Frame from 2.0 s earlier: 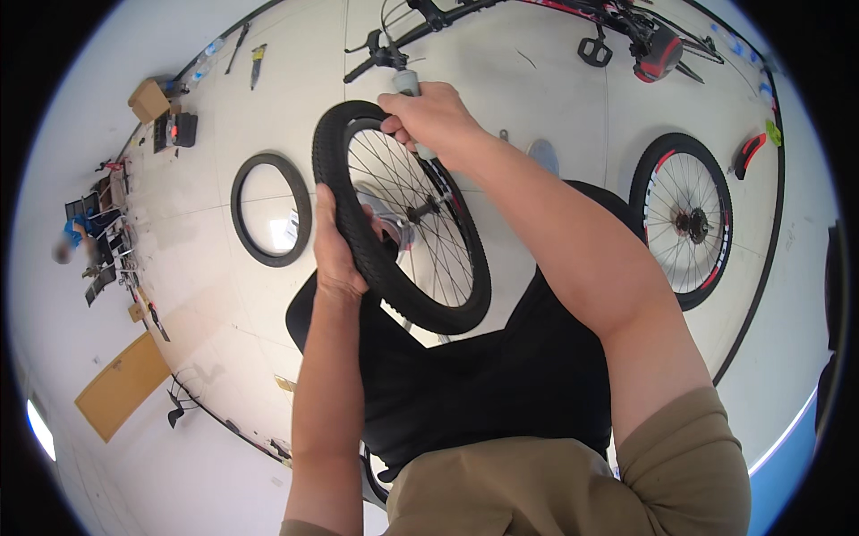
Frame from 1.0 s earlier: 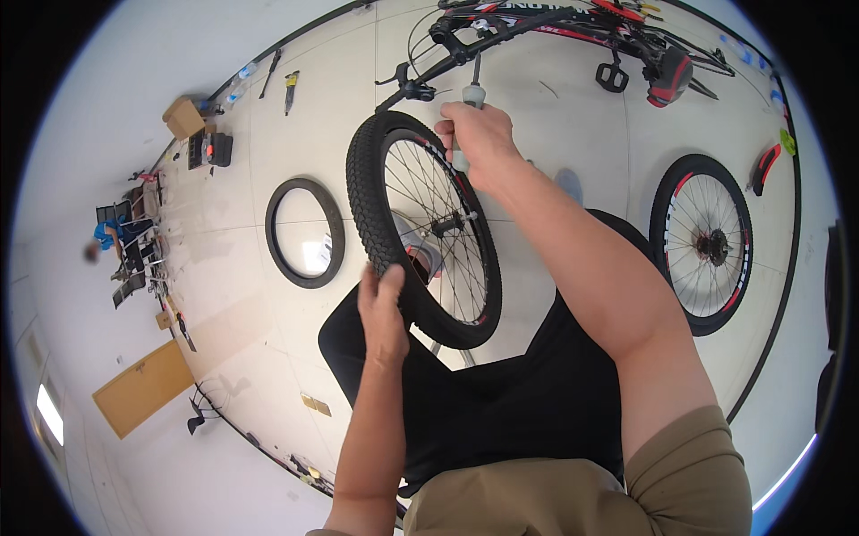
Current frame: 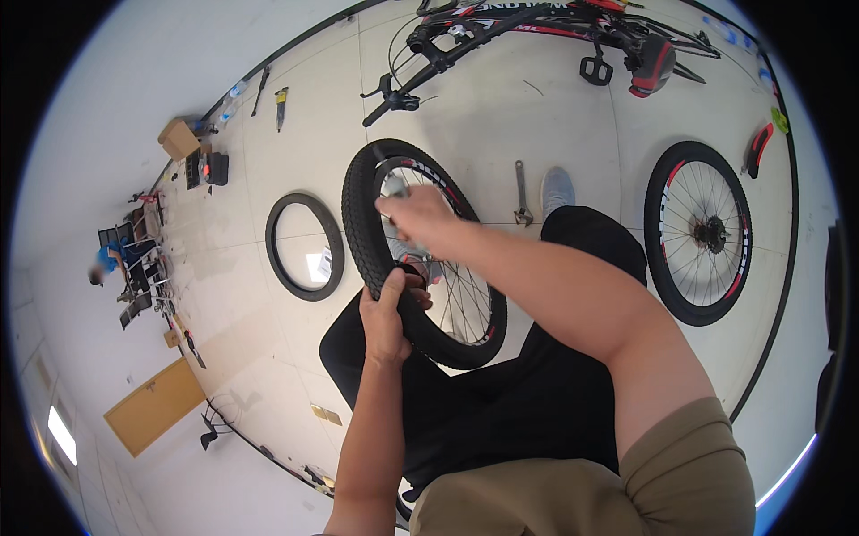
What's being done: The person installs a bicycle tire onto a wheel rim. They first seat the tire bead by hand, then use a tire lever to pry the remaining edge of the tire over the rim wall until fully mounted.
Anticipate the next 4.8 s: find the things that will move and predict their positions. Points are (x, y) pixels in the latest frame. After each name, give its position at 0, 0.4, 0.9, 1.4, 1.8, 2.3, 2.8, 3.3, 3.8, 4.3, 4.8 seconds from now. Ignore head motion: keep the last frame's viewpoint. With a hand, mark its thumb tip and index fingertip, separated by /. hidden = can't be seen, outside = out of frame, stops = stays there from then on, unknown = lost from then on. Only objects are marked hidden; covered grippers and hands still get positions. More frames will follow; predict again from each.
bicycle front wheel with black knobby tire: (424, 253) (414, 239) (403, 233) (404, 242) (406, 246) (410, 250) (412, 252) (412, 257) (425, 253) (427, 246) (411, 238)
gray-handled screwdriver: (396, 192) (381, 210) (380, 244) (386, 262) (386, 257) (390, 243) (381, 250) (387, 267) (398, 201) (389, 198) (374, 218)
left hand: (397, 269)/(405, 278) (408, 286)/(412, 288) (313, 262)/(343, 248) (307, 209)/(345, 221) (314, 221)/(352, 235) (324, 231)/(366, 239) (332, 243)/(376, 239) (339, 257)/(380, 249) (358, 263)/(405, 261) (358, 263)/(399, 265) (358, 281)/(392, 272)
right hand: (380, 201)/(391, 212) (349, 234)/(363, 239) (360, 282)/(378, 263) (367, 290)/(386, 283) (367, 288)/(381, 277) (360, 271)/(370, 264) (367, 292)/(385, 278) (374, 294)/(402, 283) (367, 223)/(382, 228) (364, 226)/(379, 227) (362, 256)/(377, 230)

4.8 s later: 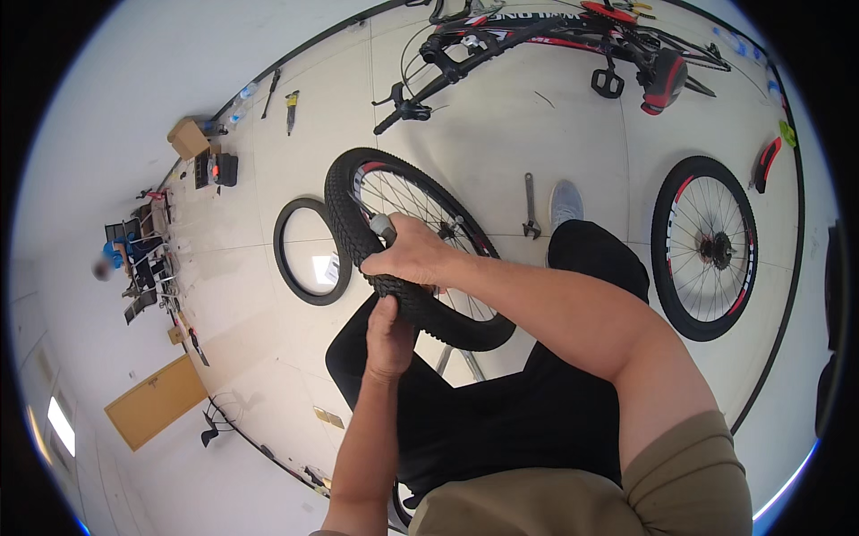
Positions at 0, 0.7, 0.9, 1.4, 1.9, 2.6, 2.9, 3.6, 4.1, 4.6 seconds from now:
bicycle front wheel with black knobby tire: (420, 249) (426, 267) (428, 270) (430, 276) (431, 276) (413, 240) (417, 251) (417, 258) stops
gray-handled screwdriver: (384, 229) (405, 217) (404, 224) (397, 239) (391, 248) (401, 213) (387, 246) (391, 258) stops
left hand: (366, 291)/(400, 283) (324, 227)/(364, 236) (330, 236)/(371, 246) (336, 257)/(376, 269) (340, 257)/(382, 263) (386, 296)/(403, 280) (396, 329)/(407, 299) (336, 215)/(361, 224) (335, 218)/(360, 222) (338, 225)/(365, 230)
right hand: (370, 267)/(386, 240) (391, 238)/(395, 242) (397, 248)/(395, 249) (400, 258)/(395, 264) (388, 274)/(391, 276) (376, 227)/(378, 235) (361, 276)/(375, 268) (363, 293)/(380, 284) (364, 289)/(385, 270) (364, 291)/(377, 276)

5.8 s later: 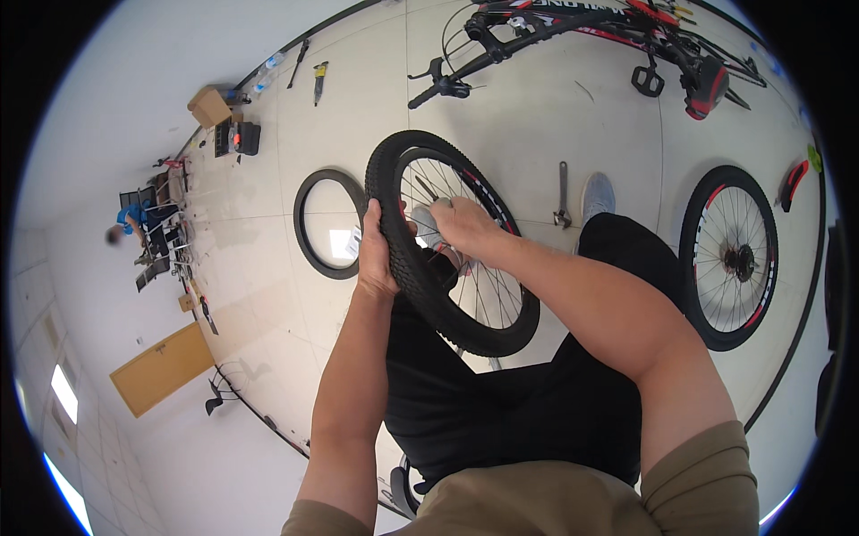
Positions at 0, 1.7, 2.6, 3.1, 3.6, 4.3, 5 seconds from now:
bicycle front wheel with black knobby tire: (452, 243) (466, 251) (458, 241) (457, 242) (458, 237) (478, 203) (442, 212)
gray-handled screwdriver: (442, 205) (433, 208) (426, 245) (426, 239) (479, 205) (565, 207) (557, 231)
left hand: (368, 199)/(401, 207) (399, 228)/(435, 237) (374, 198)/(402, 201) (365, 197)/(397, 195) (484, 297)/(441, 265) (448, 231)/(431, 185) (414, 242)/(400, 228)
right hand: (434, 219)/(444, 223) (428, 209)/(436, 213) (405, 272)/(420, 244) (408, 276)/(426, 227) (444, 224)/(459, 204) (549, 218)/(558, 180) (532, 240)/(536, 229)

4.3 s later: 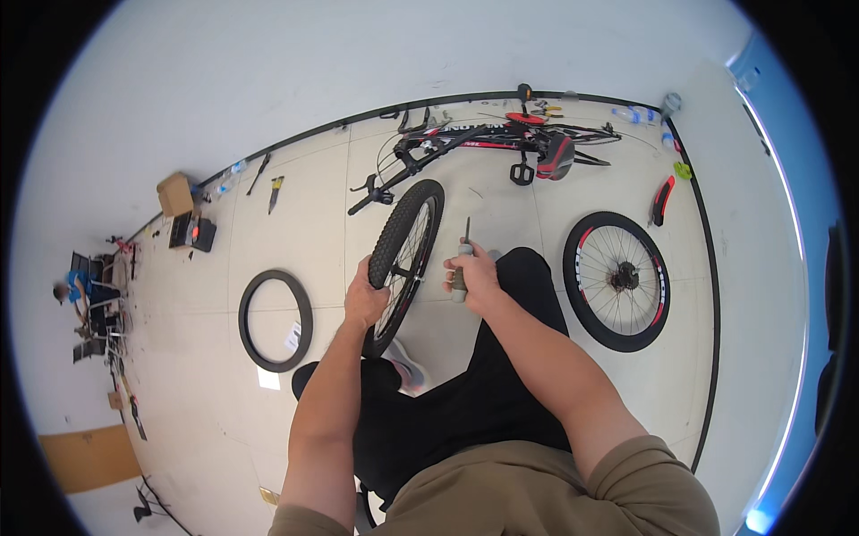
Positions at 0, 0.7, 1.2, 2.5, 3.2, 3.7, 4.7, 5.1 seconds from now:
bicycle front wheel with black knobby tire: (404, 265) (378, 277) (372, 291) (375, 273) (376, 278) (373, 284) (379, 276) (379, 278)
gray-handled screwdriver: (464, 256) (462, 274) (409, 258) (419, 217) (427, 224) (427, 230) (448, 324) (436, 316)
left hand: (383, 288)/(371, 254) (356, 304)/(345, 293) (362, 297)/(360, 284) (360, 265)/(335, 244) (348, 279)/(330, 253) (390, 260)/(370, 238) (358, 285)/(329, 271) (344, 294)/(320, 282)
right hand: (453, 262)/(458, 241) (444, 284)/(447, 279) (414, 265)/(383, 236) (415, 232)/(409, 215) (424, 234)/(416, 214) (422, 240)/(411, 220) (431, 317)/(434, 321) (423, 326)/(427, 327)

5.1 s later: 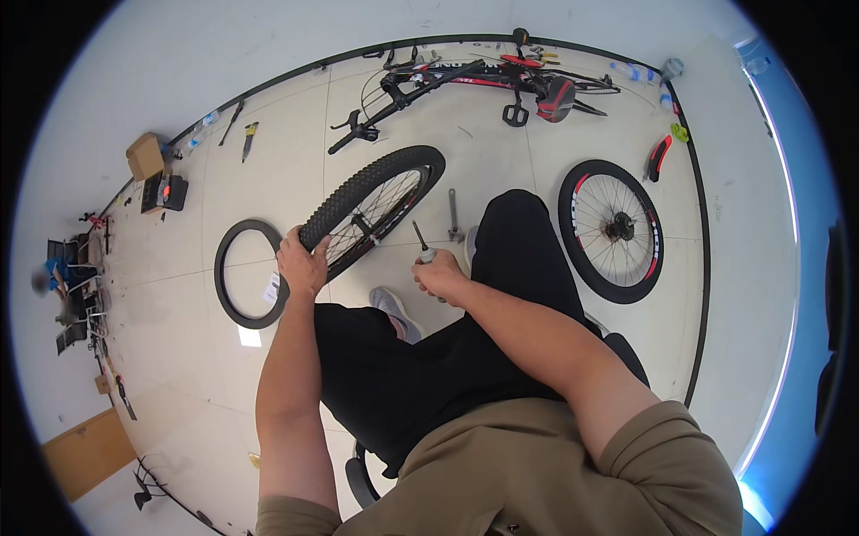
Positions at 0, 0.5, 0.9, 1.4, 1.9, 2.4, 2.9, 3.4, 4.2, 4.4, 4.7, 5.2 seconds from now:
bicycle front wheel with black knobby tire: (365, 218) (342, 235) (345, 234) (369, 189) (390, 195) (397, 206) (392, 214) (390, 220) (390, 228) (391, 229) (390, 233) (389, 238)
gray-handled screwdriver: (428, 259) (417, 264) (405, 267) (395, 269) (408, 240) (395, 248) (391, 248) (385, 255) (369, 273) (372, 272) (374, 273) (374, 288)
left hand: (327, 239)/(299, 227) (323, 244)/(301, 204) (341, 228)/(323, 217) (328, 201)/(317, 199) (377, 244)/(365, 236) (385, 197)/(379, 200) (380, 200)/(370, 211) (372, 216)/(365, 226) (329, 224)/(364, 229) (333, 228)/(363, 232) (337, 228)/(359, 230) (344, 233)/(366, 235)
right hand: (414, 270)/(418, 271) (409, 277)/(411, 274) (402, 279)/(402, 272) (394, 279)/(392, 269) (394, 244)/(397, 235) (386, 259)/(377, 245) (380, 258)/(378, 248) (380, 266)/(375, 259) (370, 291)/(380, 267) (371, 293)/(382, 266) (376, 298)/(383, 269) (379, 310)/(381, 279)

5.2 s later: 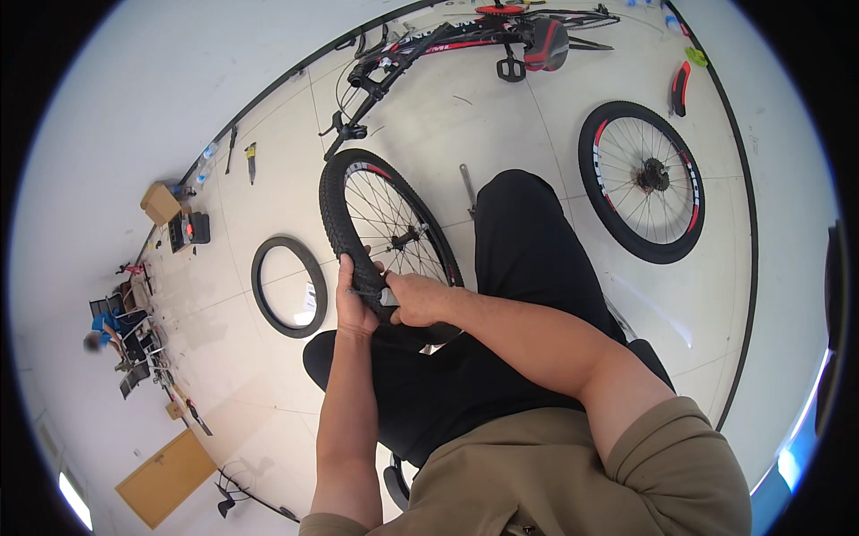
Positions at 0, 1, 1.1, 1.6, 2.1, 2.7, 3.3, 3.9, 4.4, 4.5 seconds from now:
bicycle front wheel with black knobby tire: (392, 245) (392, 230) (392, 235) (396, 254) (395, 252) (379, 234) (380, 235) (379, 226) (383, 217) (387, 218)
gray-handled screwdriver: (388, 297) (378, 255) (379, 262) (393, 295) (391, 295) (394, 301) (407, 204) (406, 147) (426, 139) (410, 150)
left hand: (343, 253)/(368, 247) (395, 303)/(399, 287) (374, 300)/(381, 282) (301, 218)/(337, 229) (309, 215)/(336, 232) (309, 214)/(338, 230) (335, 209)/(348, 225) (348, 199)/(354, 216) (375, 206)/(361, 214) (371, 216)/(357, 220)
right hand: (395, 320)/(395, 286) (373, 283)/(390, 277) (377, 291)/(394, 283) (397, 326)/(406, 313) (396, 326)/(410, 312) (404, 325)/(405, 303) (415, 219)/(414, 213) (387, 158)/(391, 161) (397, 154)/(397, 146) (395, 162)/(393, 141)

